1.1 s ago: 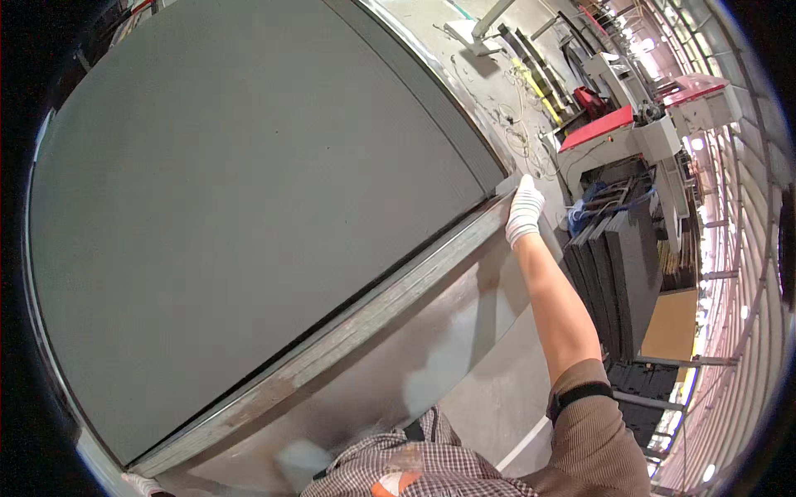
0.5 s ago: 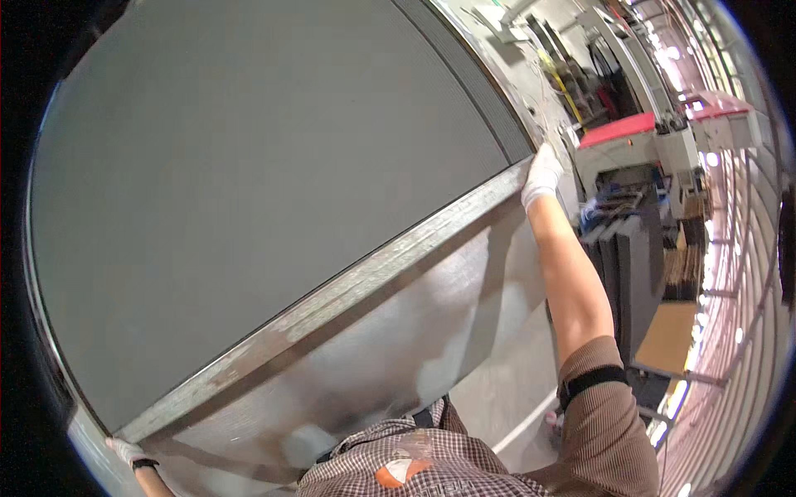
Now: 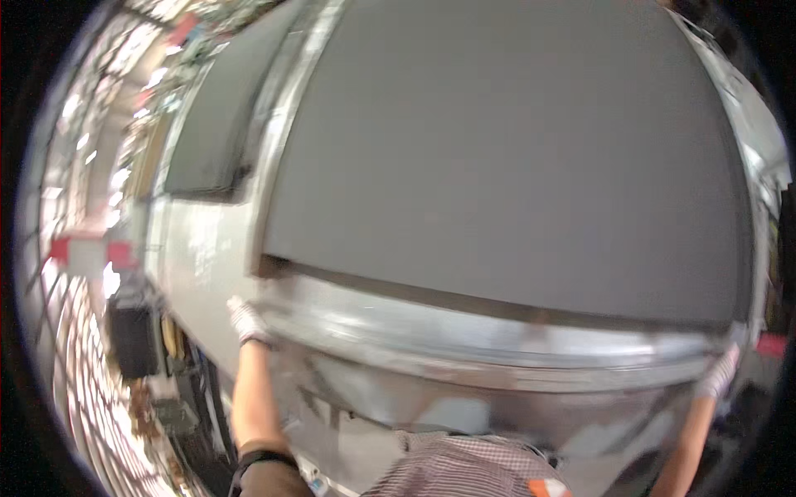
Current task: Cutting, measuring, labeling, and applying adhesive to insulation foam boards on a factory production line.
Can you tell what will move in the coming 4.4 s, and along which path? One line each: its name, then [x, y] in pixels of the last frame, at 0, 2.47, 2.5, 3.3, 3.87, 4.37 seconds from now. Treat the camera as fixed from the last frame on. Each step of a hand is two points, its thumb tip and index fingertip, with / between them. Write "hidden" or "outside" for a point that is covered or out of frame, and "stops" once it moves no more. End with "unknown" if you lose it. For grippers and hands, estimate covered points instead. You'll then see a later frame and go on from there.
long metal bar: [479, 370] [562, 420] [564, 421] [558, 436] [566, 458] hidden
left hand: [238, 291]/[240, 292] [240, 295]/[250, 296] [241, 294]/[251, 294] [277, 339]/[280, 339] [442, 403]/[457, 389] [551, 379]/[551, 374]
right hand: [735, 340]/[732, 331] [694, 406]/[675, 411] [696, 410]/[677, 414] [691, 423]/[674, 430] [658, 474]/[649, 475] [692, 449]/[688, 446]

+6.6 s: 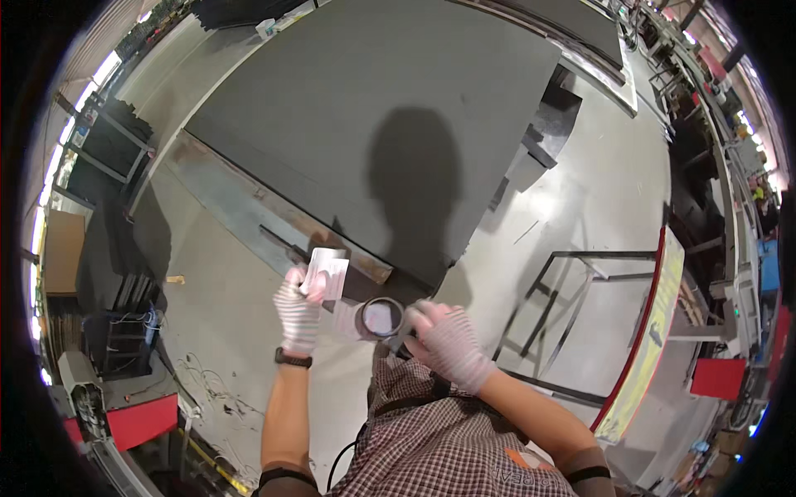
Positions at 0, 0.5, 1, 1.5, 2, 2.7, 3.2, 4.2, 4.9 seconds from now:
stack of paper labels: [326, 273] [528, 257] [494, 261] [423, 244] [427, 202] [473, 148] [497, 126] [520, 79] [528, 52]
white label with red print: hidden hidden [487, 246] [406, 201] [412, 196] stops
white label with red print: hidden hidden hidden hidden hidden hidden hidden [533, 88] [517, 54]
left hand: [325, 279]/[317, 275] [526, 299]/[522, 292] [494, 275]/[499, 281] [443, 255]/[437, 252] [445, 221]/[449, 220] [487, 170]/[486, 173] [505, 142]/[506, 148] [534, 91]/[533, 99] [543, 65]/[535, 70]
right hand: [411, 341]/[414, 317] [528, 274]/[518, 274] [506, 249]/[498, 249] [425, 192]/[418, 177] [442, 145]/[435, 127] [473, 120]/[469, 112] [483, 86]/[474, 73] [536, 81]/[532, 82] [543, 58]/[541, 60]

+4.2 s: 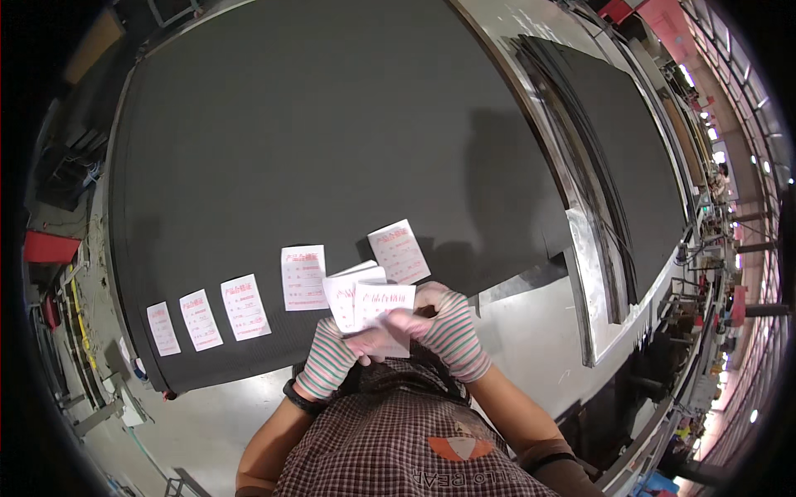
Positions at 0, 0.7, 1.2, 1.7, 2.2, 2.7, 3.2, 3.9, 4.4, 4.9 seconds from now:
stack of paper labels: [354, 306] [445, 256] [467, 268] [444, 287] [231, 370] [92, 361] [110, 338] [124, 332] [132, 319] [132, 319]
white label with red print: [386, 317] [462, 226] stops
white label with red print: hidden [468, 269] [512, 197] [520, 199] stops
left hand: [375, 326]/[380, 324] [465, 282]/[455, 275] [474, 288]/[472, 280] [451, 298]/[458, 304] [240, 397]/[249, 379] [103, 362]/[103, 353] [115, 340]/[115, 333] [129, 337]/[131, 331] [120, 314]/[108, 310] [150, 348]/[158, 338]
right hand: [395, 315]/[407, 300] [481, 270]/[482, 265] [518, 222]/[522, 209] [511, 256]/[512, 251] [244, 378]/[247, 365] [206, 431]/[191, 396] [195, 418]/[183, 381] [281, 450]/[278, 430] outside outside

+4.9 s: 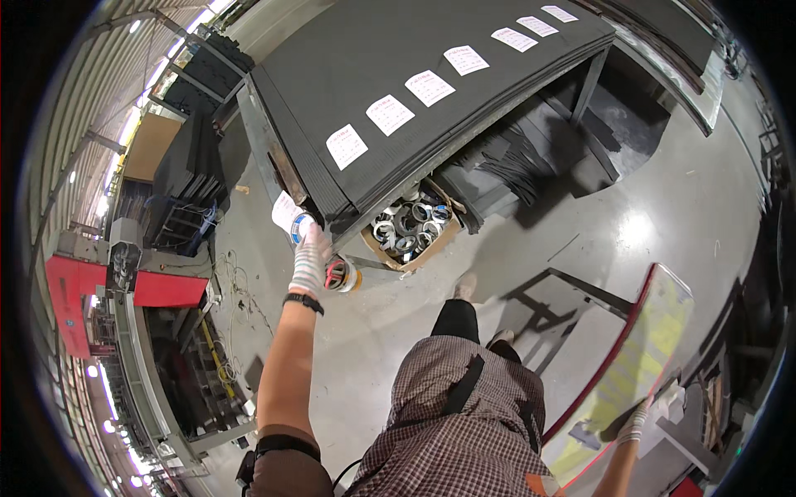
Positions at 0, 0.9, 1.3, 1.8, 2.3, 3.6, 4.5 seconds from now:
roll of black tape: [302, 229] [302, 229] [302, 229] [302, 229] [302, 229] [294, 236] [382, 218]
red-edged bench with yellow top: [628, 373] [438, 349] [480, 378] stops
bundle of black foam strips: [292, 143] [284, 153] [290, 152] [292, 150] [300, 155] [284, 192] [284, 192]
left hand: [310, 226]/[319, 225] [334, 209]/[339, 220] [337, 210]/[346, 222] [329, 205]/[343, 219] [333, 220]/[348, 234] [310, 260]/[301, 249] [344, 303]/[341, 301]
right hand: [656, 396]/[644, 392] [422, 263]/[429, 255] [353, 234]/[376, 229] [353, 242]/[375, 231] [364, 252]/[374, 240] [354, 241]/[352, 217] [384, 252]/[398, 238]

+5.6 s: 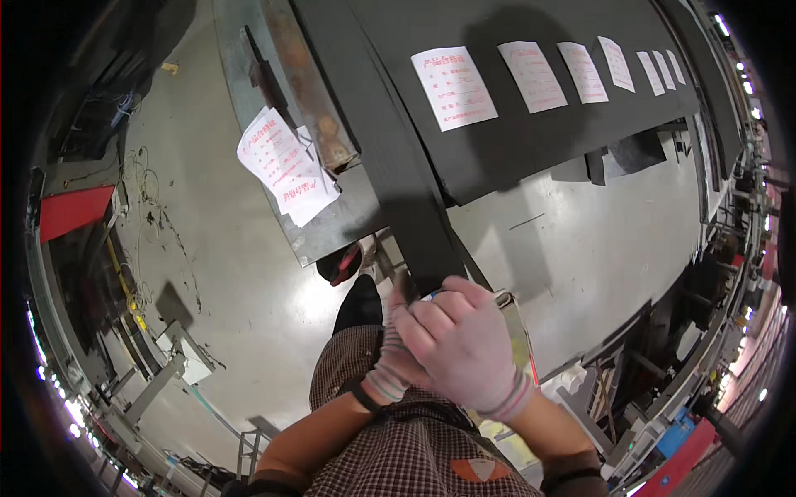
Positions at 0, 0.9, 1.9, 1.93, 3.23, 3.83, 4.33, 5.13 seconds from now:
white label with red print: [454, 88] [454, 88] [454, 88] [454, 88] [454, 88] [454, 88] [454, 88] [452, 122]
roll of black tape: [445, 302] [538, 309] [567, 343] [570, 349] [609, 263] [521, 62] [526, 61] [533, 76]
bundle of black foam strips: [388, 143] [388, 142] [349, 92] [332, 4] stops
bundle of black foam strips: [429, 37] [429, 37] [429, 37] [429, 37] [398, 4] [395, 18] [394, 23] [384, 18]
left hand: [404, 282]/[430, 280] [376, 235]/[333, 189] [393, 247]/[415, 243] [382, 240]/[404, 236] [425, 136]/[419, 168] [442, 153]/[446, 179] [447, 154]/[451, 174] [475, 200]/[471, 201]
right hand: [408, 359]/[412, 327] [465, 354]/[507, 305] [519, 340]/[547, 326] [529, 346]/[552, 336] [593, 270]/[594, 278] [514, 86]/[506, 58] [517, 85]/[511, 60] [512, 102]/[515, 90]

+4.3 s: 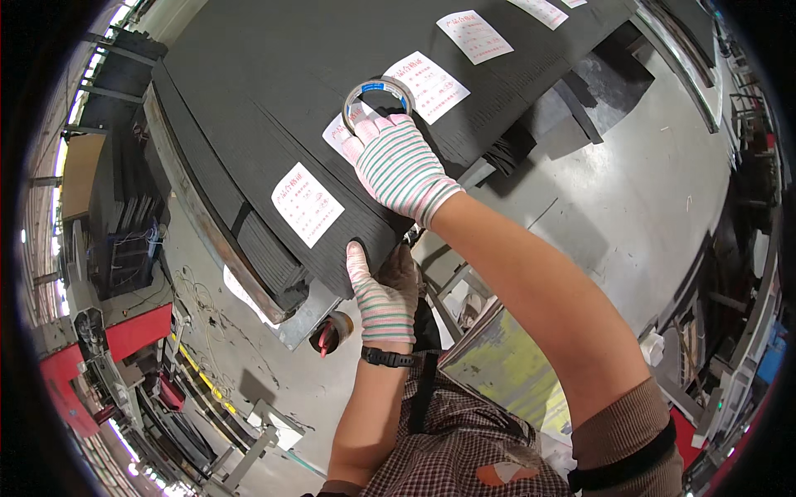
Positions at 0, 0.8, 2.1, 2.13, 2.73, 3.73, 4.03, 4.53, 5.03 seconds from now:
white label with red print: [307, 205] [326, 222] [455, 308] [450, 309] [429, 317] [429, 317] [429, 317] [429, 317] [505, 416]
roll of black tape: [378, 107] [390, 115] [508, 279] [503, 278] [474, 364] [440, 375] [506, 303] [511, 250] hidden
bundle of black foam strips: [261, 155] [250, 154] [322, 180] [318, 183] [343, 216] [343, 216] [343, 224] [341, 208] [387, 251]
left hand: [344, 243]/[376, 244] [388, 268]/[402, 260] [454, 343]/[430, 323] [453, 343]/[429, 324] [410, 421]/[410, 419] [437, 370]/[440, 358] [472, 356]/[446, 322] [428, 330]/[412, 303] [433, 321]/[405, 304]
right hand: [361, 152]/[348, 129] [375, 164]/[374, 150] [476, 340]/[504, 304] [474, 339]/[505, 301] [496, 394]/[443, 378] [431, 403]/[430, 346] [492, 338]/[484, 323] [496, 244]/[509, 244] [456, 279]/[493, 266]

